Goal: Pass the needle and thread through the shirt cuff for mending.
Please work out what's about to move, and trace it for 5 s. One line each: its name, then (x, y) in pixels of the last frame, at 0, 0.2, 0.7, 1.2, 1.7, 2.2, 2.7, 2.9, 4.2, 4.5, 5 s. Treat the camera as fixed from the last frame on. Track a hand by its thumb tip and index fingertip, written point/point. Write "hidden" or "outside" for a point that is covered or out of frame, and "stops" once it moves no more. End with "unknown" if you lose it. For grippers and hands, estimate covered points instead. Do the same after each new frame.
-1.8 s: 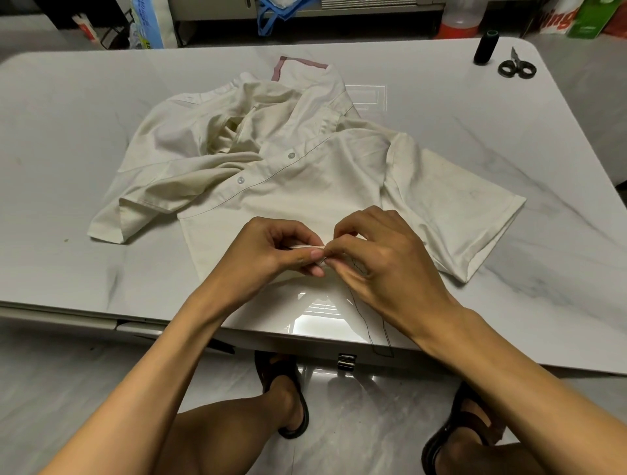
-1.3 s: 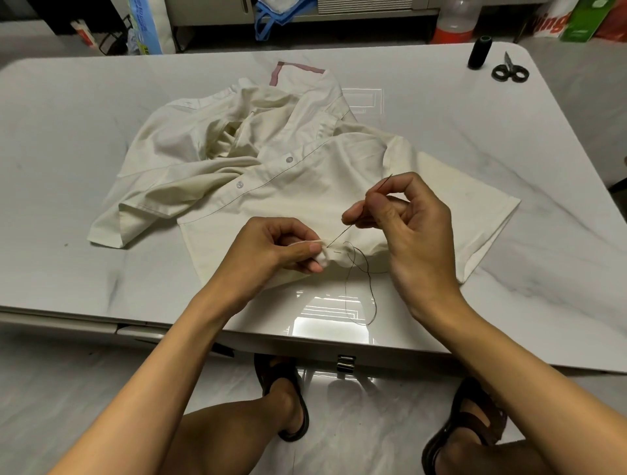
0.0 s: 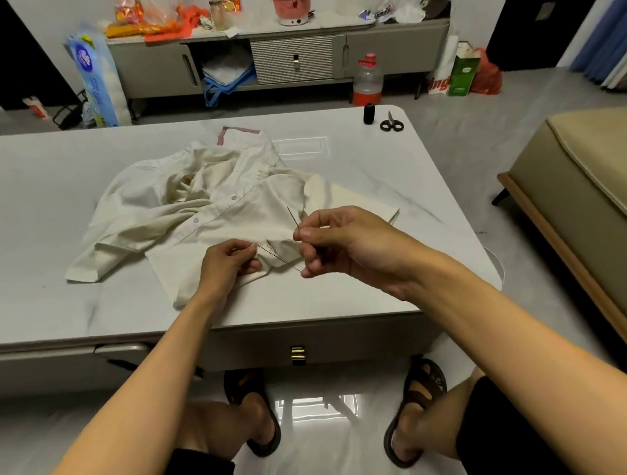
sewing needle with black thread: (294, 218) (312, 263) (317, 291) (264, 237) (271, 235) (269, 231) (256, 255) stops
right hand: (301, 239)/(297, 245) (315, 279)/(311, 283) (329, 304)/(329, 312) (274, 242)/(268, 248) (280, 240)/(276, 247) (278, 235)/(275, 240) (266, 259)/(256, 262) stops

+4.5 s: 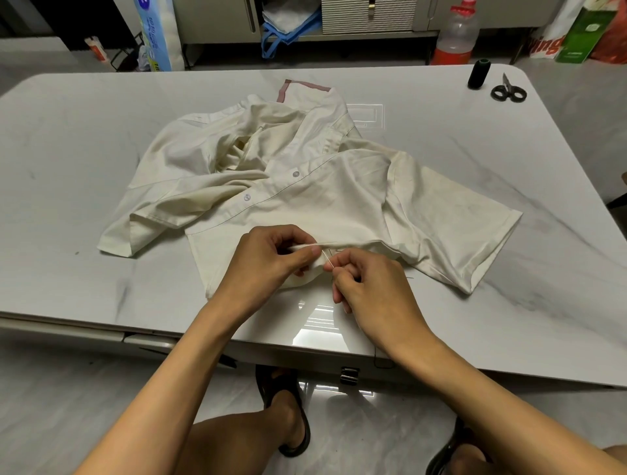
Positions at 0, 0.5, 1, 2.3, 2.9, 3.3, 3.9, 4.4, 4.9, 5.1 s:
sewing needle with black thread: (328, 259) (328, 258) (331, 253) (330, 240) (354, 220) (370, 192) (392, 166) (450, 225) (498, 387) (417, 288)
left hand: (316, 250)/(316, 254) (317, 249)/(315, 251) (321, 244)/(318, 242) (321, 250)/(318, 244) (327, 252)/(320, 248) (320, 255)/(319, 251) (290, 243)/(291, 251) (292, 244)/(293, 254) (289, 241)/(289, 251) (293, 243)/(294, 253)
right hand: (340, 268)/(324, 272) (341, 270)/(323, 270) (342, 261)/(325, 265) (365, 226)/(358, 231) (357, 221)/(349, 225) (370, 208)/(362, 201) (382, 187)/(370, 192) (446, 259)/(436, 280) (503, 407)/(513, 443) (426, 306)/(421, 328)

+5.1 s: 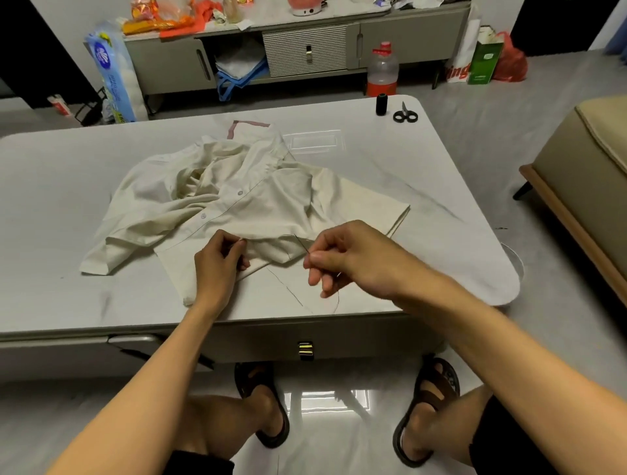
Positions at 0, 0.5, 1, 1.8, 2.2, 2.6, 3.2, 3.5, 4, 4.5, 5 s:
sewing needle with black thread: (303, 246) (269, 239) (267, 248) (265, 253) stops
left hand: (240, 242)/(241, 249) (244, 249)/(239, 247) (241, 251)/(239, 251) (245, 254)/(245, 254) (245, 255)/(245, 254) (246, 255)/(245, 254) (247, 259)/(252, 255) (246, 257)/(250, 254) (244, 253)/(243, 254) (245, 256)/(247, 254) (246, 258)/(248, 254)
right hand: (310, 256)/(307, 270) (278, 243)/(272, 248) (281, 249)/(280, 252) (282, 254)/(270, 250) (283, 256)/(270, 254) (283, 256)/(269, 254) (290, 259)/(269, 257) (293, 258)/(269, 255) (297, 254)/(275, 249) (292, 260)/(269, 253) (292, 260)/(269, 255)

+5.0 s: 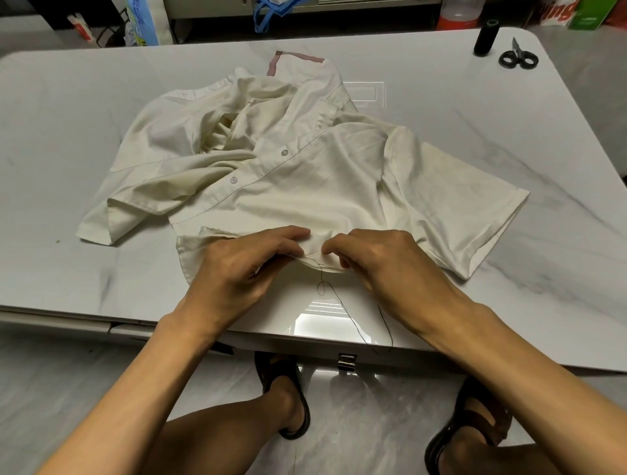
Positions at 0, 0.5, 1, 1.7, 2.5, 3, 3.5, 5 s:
sewing needle with black thread: (316, 253) (319, 263) (309, 266) (307, 267) (310, 272) (311, 242) (355, 165) (391, 295)
left hand: (291, 252)/(295, 248) (304, 257)/(306, 251) (306, 253)/(306, 251) (309, 250)/(311, 251) (305, 249)/(306, 252) (306, 247)/(308, 249) (302, 238)/(305, 243) (285, 225)/(287, 232)
right hand: (354, 261)/(324, 251) (359, 255)/(325, 262) (336, 250)/(322, 246) (329, 247)/(323, 234) (319, 257)/(314, 250) (318, 236)/(317, 235) (356, 191)/(349, 173) (400, 318)/(396, 340)

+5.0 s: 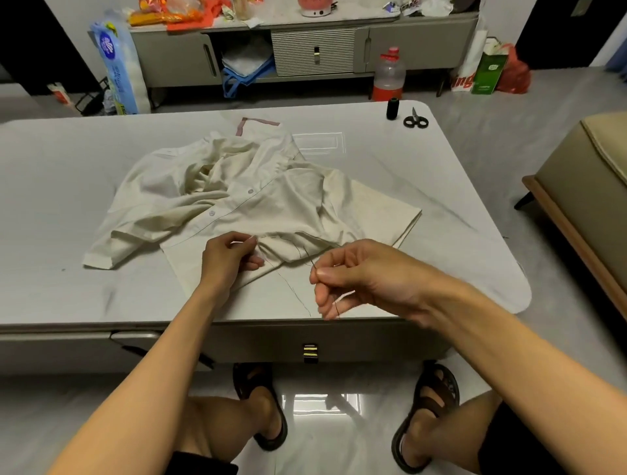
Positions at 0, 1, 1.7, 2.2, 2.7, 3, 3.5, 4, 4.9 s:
sewing needle with black thread: (311, 259) (306, 223) (291, 241) (289, 241) (285, 246) (285, 246) (286, 247) (287, 242) (289, 236)
left hand: (254, 241)/(255, 245) (278, 244)/(280, 249) (279, 252)/(277, 249) (273, 246)/(275, 247) (273, 244)/(275, 247) (273, 245)/(275, 247) (274, 245)/(276, 247) (275, 239)/(277, 241) (284, 237)/(283, 235)
right hand: (318, 273)/(314, 282) (314, 233)/(310, 239) (302, 249)/(290, 251) (298, 247)/(286, 250) (293, 249)/(280, 253) (294, 250)/(280, 253) (296, 250)/(279, 252) (296, 247)/(283, 251) (293, 242)/(287, 248)

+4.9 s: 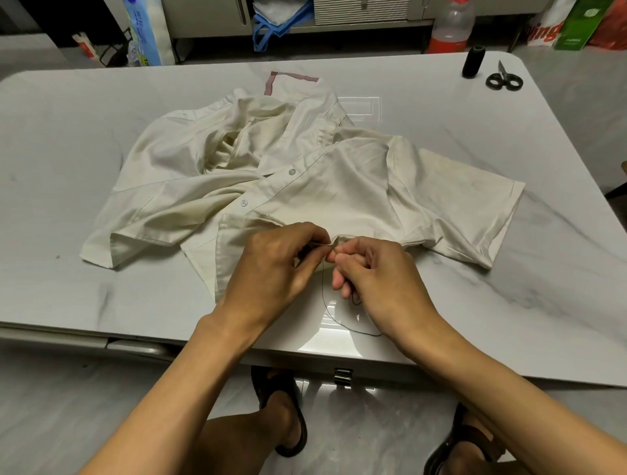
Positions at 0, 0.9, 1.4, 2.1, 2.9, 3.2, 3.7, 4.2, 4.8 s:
sewing needle with black thread: (332, 246) (334, 235) (337, 232) (380, 186) (372, 181) (398, 160) (473, 167) (518, 310) (360, 199)
left hand: (325, 245)/(323, 242) (323, 241)/(322, 239) (326, 244)/(323, 239) (323, 246)/(320, 243) (315, 247)/(316, 243) (305, 236)/(306, 236) (305, 242)/(307, 247) (298, 237)/(303, 242) (305, 258)/(303, 253)
right hand: (337, 254)/(328, 263) (347, 247)/(346, 246) (338, 239)/(334, 244) (374, 200)/(366, 199) (370, 198)/(357, 199) (391, 181)/(375, 185) (478, 208)/(457, 224) (531, 348)/(521, 372) (371, 214)/(359, 223)

